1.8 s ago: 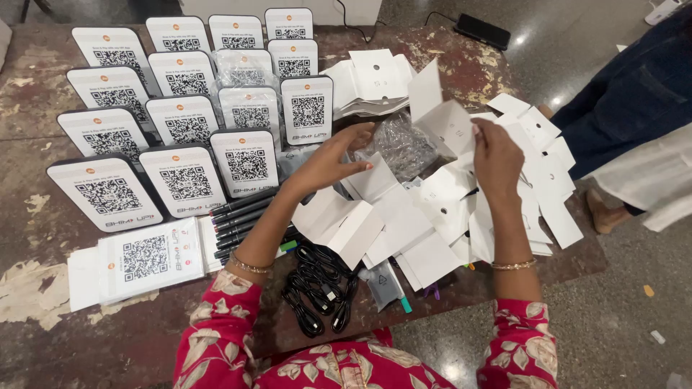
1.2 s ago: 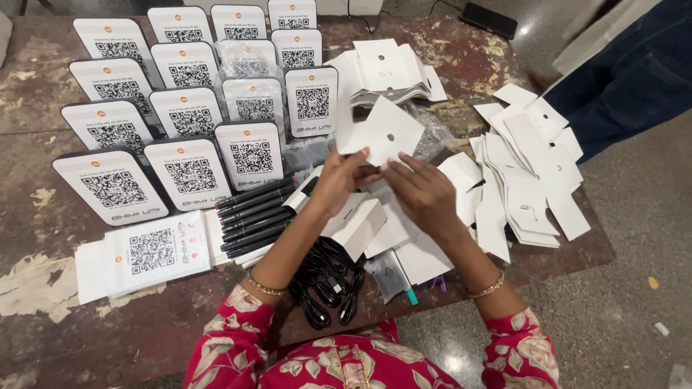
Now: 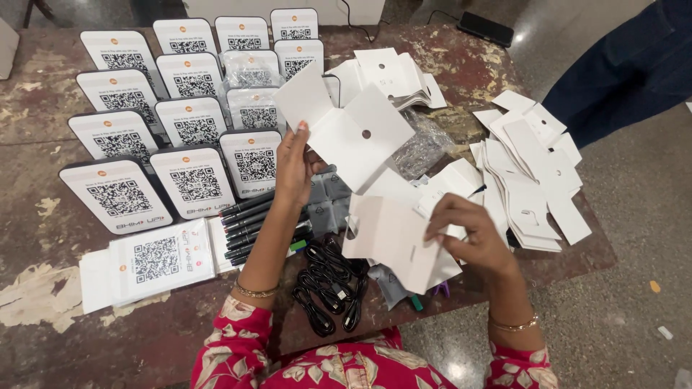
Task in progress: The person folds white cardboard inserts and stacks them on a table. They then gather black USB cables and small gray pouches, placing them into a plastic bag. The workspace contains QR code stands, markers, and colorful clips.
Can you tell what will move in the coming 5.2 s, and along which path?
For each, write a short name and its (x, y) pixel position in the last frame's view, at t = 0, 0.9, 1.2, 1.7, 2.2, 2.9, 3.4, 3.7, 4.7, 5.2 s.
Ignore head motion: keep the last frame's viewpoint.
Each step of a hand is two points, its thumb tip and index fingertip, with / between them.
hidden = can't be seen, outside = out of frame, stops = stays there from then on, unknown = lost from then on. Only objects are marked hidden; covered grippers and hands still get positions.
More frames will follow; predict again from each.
white cardboard insert with round hole: (357, 132) (346, 110) (346, 112) (381, 112) (352, 134) (334, 134) (384, 170) (411, 174) (451, 116) (427, 59)
white cardboard insert with slot: (395, 240) (387, 166) (387, 166) (413, 164) (375, 174) (373, 159) (352, 175) (353, 192) (405, 143) (391, 70)
left hand: (304, 122)/(318, 126) (340, 150)/(355, 148) (338, 150)/(354, 145) (354, 164)/(368, 135) (361, 154)/(343, 142) (350, 160)/(344, 138) (336, 155)/(353, 142) (319, 152)/(343, 137) (399, 112)/(387, 86) (389, 43)/(355, 19)
right hand: (443, 239)/(430, 236) (437, 164)/(430, 149) (411, 170)/(438, 137) (430, 152)/(448, 139) (405, 179)/(420, 152) (407, 202)/(433, 144) (419, 185)/(427, 176) (449, 182)/(446, 185) (484, 108)/(473, 97) (440, 59)/(460, 47)

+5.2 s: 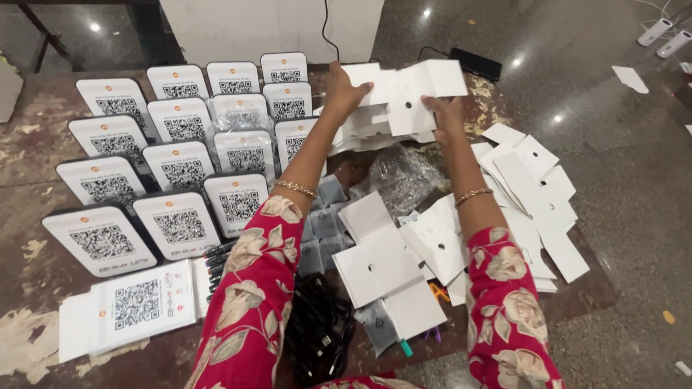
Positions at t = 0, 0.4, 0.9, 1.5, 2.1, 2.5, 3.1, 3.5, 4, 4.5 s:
white cardboard insert with round hole: (409, 99) (397, 94) (392, 97) (381, 107) (366, 126) stops
white cardboard inserts with flaps: (376, 265) (376, 265) (376, 265) (376, 265) (376, 265) (377, 268) (371, 238) (375, 229) (378, 207) (372, 198)
left hand: (371, 85)/(337, 64) (351, 96)/(346, 68) (336, 106)/(333, 99) (355, 133)/(363, 119) (361, 182)/(368, 152) (353, 223)/(359, 192) (346, 192)/(337, 188) (333, 178)/(334, 183) (342, 179)/(358, 186) (356, 204)/(356, 180)
right hand: (423, 99)/(442, 86) (409, 97)/(432, 83) (406, 104)/(432, 87) (398, 113)/(413, 109) (393, 167)/(399, 157) (380, 225)/(380, 203) (384, 205)/(389, 173) (387, 215)/(391, 182) (400, 196)/(413, 169) (382, 200)/(403, 160)

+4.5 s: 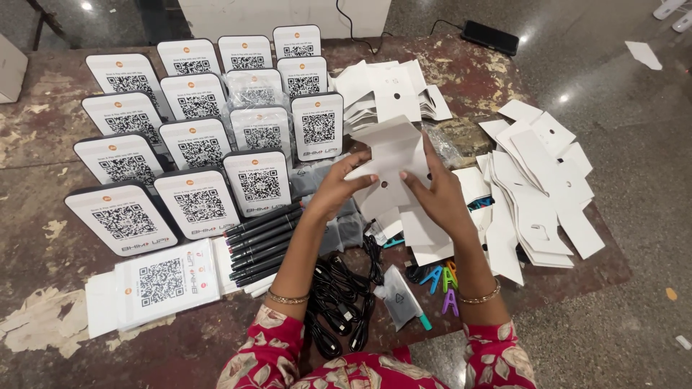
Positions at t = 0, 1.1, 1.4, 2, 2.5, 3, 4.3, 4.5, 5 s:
white cardboard inserts with flaps: (389, 175) (410, 158) (399, 154) (407, 148) (422, 70) (403, 79) (391, 82) (393, 79) (389, 77)
long white cardboard insert with round hole: (449, 217) (449, 217) (449, 217) (449, 217) (449, 217) (449, 217) (449, 217) (449, 217) (427, 181)
left hand: (377, 178)/(375, 156) (372, 164)/(369, 139) (364, 159)/(359, 135) (368, 161)/(362, 131) (367, 72)/(365, 45) (352, 70)/(356, 51) (370, 101)/(364, 95) (381, 119)/(387, 96) (378, 175)/(379, 152)
right hand: (403, 174)/(425, 134) (421, 170)/(412, 163) (429, 179)/(429, 158) (473, 140)/(444, 140) (467, 82)/(470, 79) (442, 84)/(445, 78) (417, 101)/(432, 79) (415, 167)/(418, 135) (428, 187)/(413, 165)

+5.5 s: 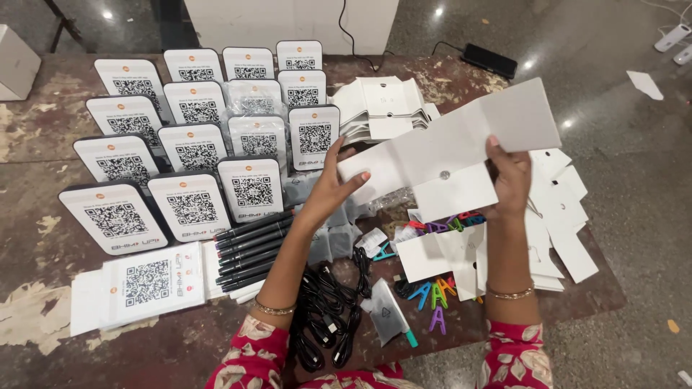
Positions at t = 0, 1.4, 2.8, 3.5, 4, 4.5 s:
long white cardboard insert with round hole: (443, 157) (415, 134) (397, 100) (393, 104) (403, 100) (395, 101)
left hand: (368, 174)/(343, 136) (341, 171)/(344, 121) (378, 124)/(374, 106) (377, 107)/(375, 99) (376, 117)/(380, 92) (402, 172)/(419, 137)
right hand: (489, 141)/(485, 129) (487, 139)/(493, 116) (441, 106)/(442, 101) (416, 105)/(428, 89) (425, 118)/(444, 89) (451, 261)/(421, 209)

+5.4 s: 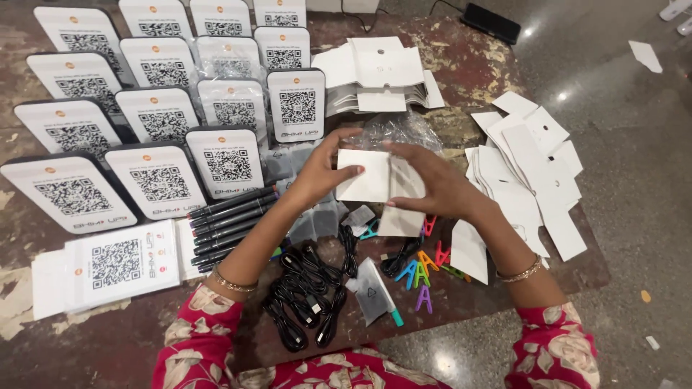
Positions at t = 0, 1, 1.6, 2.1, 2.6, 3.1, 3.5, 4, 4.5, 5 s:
white cardboard insert with round hole: (391, 182) (391, 200) (391, 207) stops
bunch of flat white cardboard inserts: (526, 184) (509, 195) (409, 162) (386, 179) (385, 180) (400, 140) (422, 68) (404, 60) (398, 60) (382, 50)
left hand: (364, 171)/(362, 130) (344, 180)/(344, 152) (367, 183)/(341, 146) (334, 175)/(332, 153) (341, 174)/(327, 149) (346, 144)/(333, 117) (369, 65)/(360, 42) (346, 65)/(332, 34) (345, 63)/(335, 37) (382, 109)/(374, 55)
right hand: (394, 202)/(393, 144) (499, 175)/(524, 141) (411, 204)/(409, 134) (420, 202)/(443, 148) (427, 188)/(451, 150) (470, 167)/(484, 136) (486, 102)/(461, 97) (454, 73)/(452, 74) (436, 66)/(444, 65) (406, 68)/(420, 52)

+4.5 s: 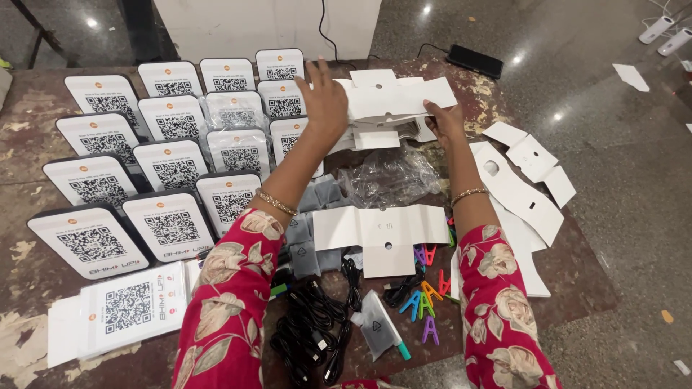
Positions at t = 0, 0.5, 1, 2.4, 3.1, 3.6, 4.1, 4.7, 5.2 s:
bunch of flat white cardboard inserts: (387, 99) (372, 91) (379, 94) stops
white cardboard insert with slot: (521, 198) (521, 198) (521, 198) (411, 230) (428, 222) (408, 177) (409, 166) (404, 176) (401, 172)
white cardboard insert with slot: (526, 246) (526, 246) (526, 246) (470, 212) (445, 182) (411, 159) (411, 161) (406, 171) (403, 168)
left hand: (338, 103)/(328, 80) (375, 142)/(366, 94) (370, 147)/(366, 97) (373, 202)/(380, 174) (386, 200)/(389, 153) (361, 162)/(360, 152) (357, 159)/(354, 147) (363, 179)/(358, 161) (361, 170)/(354, 154)
right hand: (424, 101)/(432, 99) (396, 104)/(409, 89) (415, 119)/(435, 102) (464, 193)/(489, 171) (449, 166)/(449, 142) (450, 166)/(472, 132) (453, 175)/(489, 136) (448, 177)/(459, 154) (437, 172)/(470, 139)

